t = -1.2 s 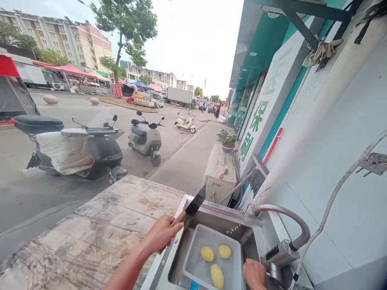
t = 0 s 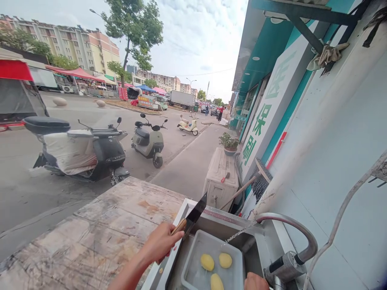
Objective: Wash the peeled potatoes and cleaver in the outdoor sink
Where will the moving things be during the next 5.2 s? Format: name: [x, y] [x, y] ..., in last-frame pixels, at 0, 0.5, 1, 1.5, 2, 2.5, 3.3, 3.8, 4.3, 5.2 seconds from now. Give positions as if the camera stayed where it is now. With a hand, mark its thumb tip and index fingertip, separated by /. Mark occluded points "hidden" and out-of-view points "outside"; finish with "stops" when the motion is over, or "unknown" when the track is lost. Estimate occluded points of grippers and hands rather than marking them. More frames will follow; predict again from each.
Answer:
cleaver with wooden handle: [193, 214] [195, 215] [197, 217] [198, 220] [198, 221] [198, 222] [200, 225] [202, 225] stops
left hand: [186, 232]/[176, 241] [187, 233]/[177, 241] [189, 235]/[178, 245] [190, 237]/[179, 247] [189, 239]/[180, 248] [189, 239]/[180, 248] [189, 243]/[181, 251] [191, 244]/[181, 252] stops

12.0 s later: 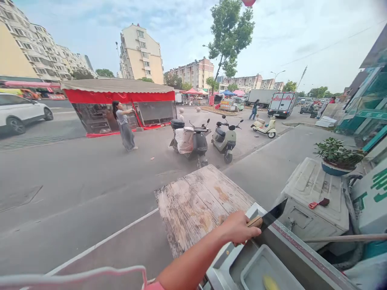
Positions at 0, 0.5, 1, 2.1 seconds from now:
cleaver with wooden handle: [269, 217] [271, 220] [275, 221] [278, 227]
left hand: [258, 233]/[248, 238] [259, 232]/[249, 236] [264, 234]/[252, 238] [267, 240]/[254, 244]

